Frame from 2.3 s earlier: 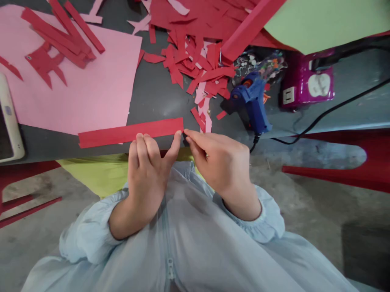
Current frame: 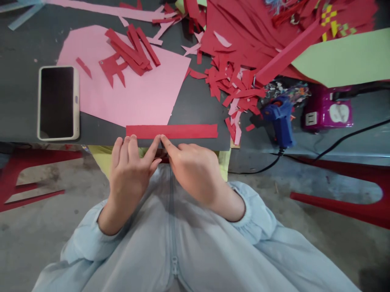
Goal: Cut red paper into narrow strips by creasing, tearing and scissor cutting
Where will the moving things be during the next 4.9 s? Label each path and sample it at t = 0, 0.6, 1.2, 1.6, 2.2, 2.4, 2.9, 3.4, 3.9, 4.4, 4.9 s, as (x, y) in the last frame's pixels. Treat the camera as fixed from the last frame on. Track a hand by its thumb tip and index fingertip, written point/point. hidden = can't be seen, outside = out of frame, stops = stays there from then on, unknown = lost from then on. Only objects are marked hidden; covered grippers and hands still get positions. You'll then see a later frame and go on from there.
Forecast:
long red paper strip: (172, 131) (171, 130) (169, 129) (169, 130) (173, 133) (173, 133) (172, 132) (172, 132) (168, 128) (212, 92) (167, 109)
left hand: (160, 160)/(160, 136) (170, 156)/(173, 135) (169, 156)/(175, 136) (202, 157)/(203, 134) (167, 157)/(160, 138) (151, 157)/(145, 138) (132, 158)/(128, 139) (131, 148)/(133, 133) (127, 137)/(128, 142) unknown
right hand: (174, 153)/(163, 136) (200, 153)/(187, 134) (229, 151)/(213, 135) (226, 151)/(213, 135) (228, 153)/(216, 139) (227, 153)/(216, 139) (229, 153)/(216, 139) (227, 150)/(214, 138) (222, 139)/(210, 124) (186, 125)/(192, 131) (183, 72)/(181, 95)

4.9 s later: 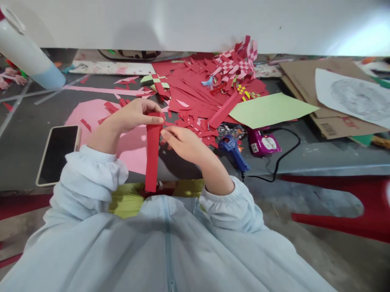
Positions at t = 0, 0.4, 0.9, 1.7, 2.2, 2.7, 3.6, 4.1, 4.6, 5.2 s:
long red paper strip: (152, 152) (153, 147) (165, 146) (157, 143) (157, 143) (145, 121) (152, 147) (156, 149) (161, 148) (163, 148)
left hand: (165, 122)/(162, 120) (162, 121)/(156, 118) (159, 122)/(156, 121) (155, 115)/(150, 114) (156, 111)/(149, 110) (144, 90)/(130, 95) (156, 120)/(151, 118) (161, 124)/(158, 124) stops
right hand: (159, 130)/(161, 142) (156, 126)/(159, 125) (160, 125)/(162, 124) (153, 131)/(161, 128) (154, 134)/(158, 129) (152, 145)/(157, 138) (155, 122)/(159, 125) (159, 119)/(162, 121) (161, 120)/(164, 123) (161, 120)/(165, 123)

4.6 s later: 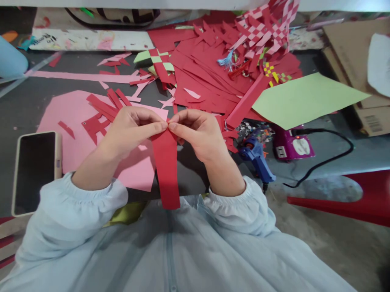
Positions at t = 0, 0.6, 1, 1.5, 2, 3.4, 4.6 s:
long red paper strip: (167, 165) (170, 164) (166, 162) (161, 162) (163, 160) (169, 158) (172, 153)
left hand: (164, 128)/(163, 132) (166, 126)/(166, 130) (170, 125)/(164, 131) (168, 122)/(164, 121) (171, 120)/(166, 121) (173, 120)/(168, 122) (174, 121)/(168, 122)
right hand: (166, 126)/(171, 128) (166, 126)/(172, 129) (167, 124)/(170, 125) (169, 122)/(172, 125) (170, 117)/(172, 124) (171, 117)/(174, 123) (173, 115)/(176, 119)

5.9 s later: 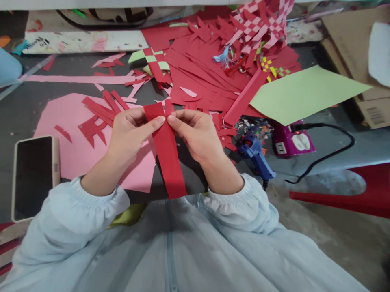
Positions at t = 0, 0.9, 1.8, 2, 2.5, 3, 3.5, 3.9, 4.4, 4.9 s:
long red paper strip: (168, 152) (166, 149) (169, 146) (168, 142) (165, 140) (163, 136) (165, 136) (161, 130) (162, 129) (161, 125)

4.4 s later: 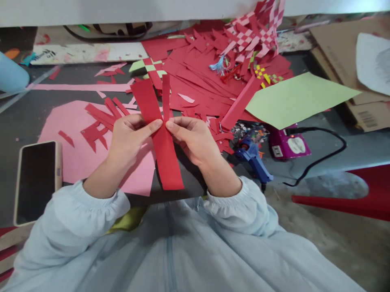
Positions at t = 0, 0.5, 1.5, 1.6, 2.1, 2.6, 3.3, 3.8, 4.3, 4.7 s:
long red paper strip: (161, 134) (160, 130) (159, 125) (158, 124) (156, 121) (155, 117) (152, 113) (152, 113) (154, 111) (153, 109)

